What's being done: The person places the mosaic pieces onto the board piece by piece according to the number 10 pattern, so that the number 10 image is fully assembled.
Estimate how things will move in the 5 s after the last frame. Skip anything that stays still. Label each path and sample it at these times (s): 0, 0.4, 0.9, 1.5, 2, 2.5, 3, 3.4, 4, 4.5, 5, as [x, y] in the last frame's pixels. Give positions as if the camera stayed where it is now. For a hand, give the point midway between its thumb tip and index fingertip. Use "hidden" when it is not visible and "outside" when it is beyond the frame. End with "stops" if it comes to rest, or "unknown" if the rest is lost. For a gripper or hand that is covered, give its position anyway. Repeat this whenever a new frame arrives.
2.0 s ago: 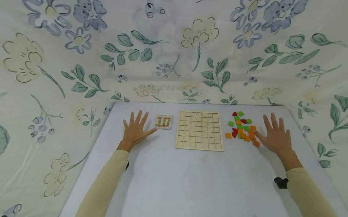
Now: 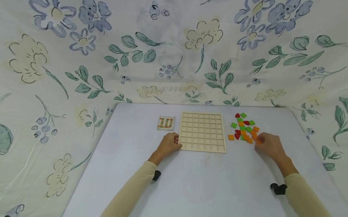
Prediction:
orange square tile: [258, 142] [237, 125] [210, 120] [207, 119] stops
right hand: [245, 140] [224, 125] [199, 120] [196, 121] [197, 122] [234, 118] [241, 123] [241, 124] [238, 121] [241, 124] [235, 125]

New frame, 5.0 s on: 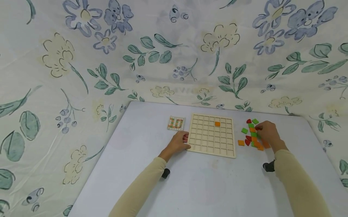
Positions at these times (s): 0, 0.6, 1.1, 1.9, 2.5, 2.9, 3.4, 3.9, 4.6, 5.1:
green square tile: hidden hidden hidden hidden [267, 128] [267, 128] [267, 128] [267, 127] [267, 127] [260, 123]
red quarter-circle tile: [258, 128] [259, 128] [261, 126] [247, 121] [223, 124] stops
right hand: [247, 130] [246, 129] [248, 127] [236, 121] [214, 122] [212, 123] [213, 125] [247, 121] [257, 127] [244, 122]

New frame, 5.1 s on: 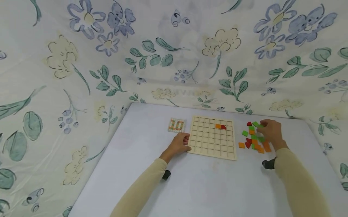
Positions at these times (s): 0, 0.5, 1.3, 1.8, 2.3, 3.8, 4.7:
green square tile: [260, 126] [227, 130] [224, 132] stops
orange square tile: [268, 140] [268, 140] [268, 140] [268, 140] [268, 140] [258, 131] [224, 136]
right hand: [244, 125] [215, 128] [213, 131] [213, 133] [225, 128] [244, 131] [212, 135]

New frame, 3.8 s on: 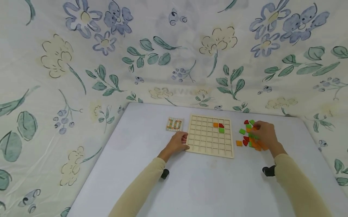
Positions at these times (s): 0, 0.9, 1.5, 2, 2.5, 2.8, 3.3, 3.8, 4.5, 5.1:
orange square tile: [255, 128] [222, 135] stops
green square tile: [258, 137] [258, 137] [258, 137] [258, 137] [257, 136] [255, 132] [225, 140] [222, 141] stops
right hand: [241, 129] [210, 134] [223, 132] [245, 136] [244, 137] [240, 133] [212, 140] [211, 142] [230, 123] [235, 123]

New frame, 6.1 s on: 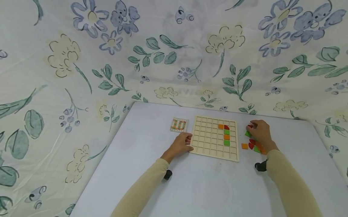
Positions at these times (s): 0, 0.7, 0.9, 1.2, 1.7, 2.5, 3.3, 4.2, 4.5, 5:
red quarter-circle tile: [251, 125] [251, 125] [251, 125] [252, 124] [236, 135] [227, 148] stops
right hand: [239, 125] [238, 124] [237, 124] [238, 125] [227, 131] [219, 143] [214, 147] stops

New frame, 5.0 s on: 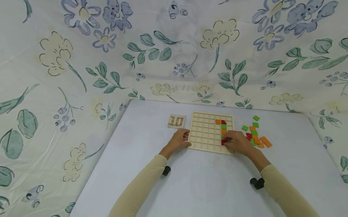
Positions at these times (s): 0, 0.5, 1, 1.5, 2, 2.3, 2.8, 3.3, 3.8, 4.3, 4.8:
orange square tile: [269, 144] [269, 144] [269, 144] [269, 142] [266, 136] [230, 138] [217, 141] stops
right hand: [213, 141] [239, 132] [253, 139] [257, 141] [250, 137] [219, 136] [205, 139] [205, 141] [209, 139] [245, 131] [237, 138]

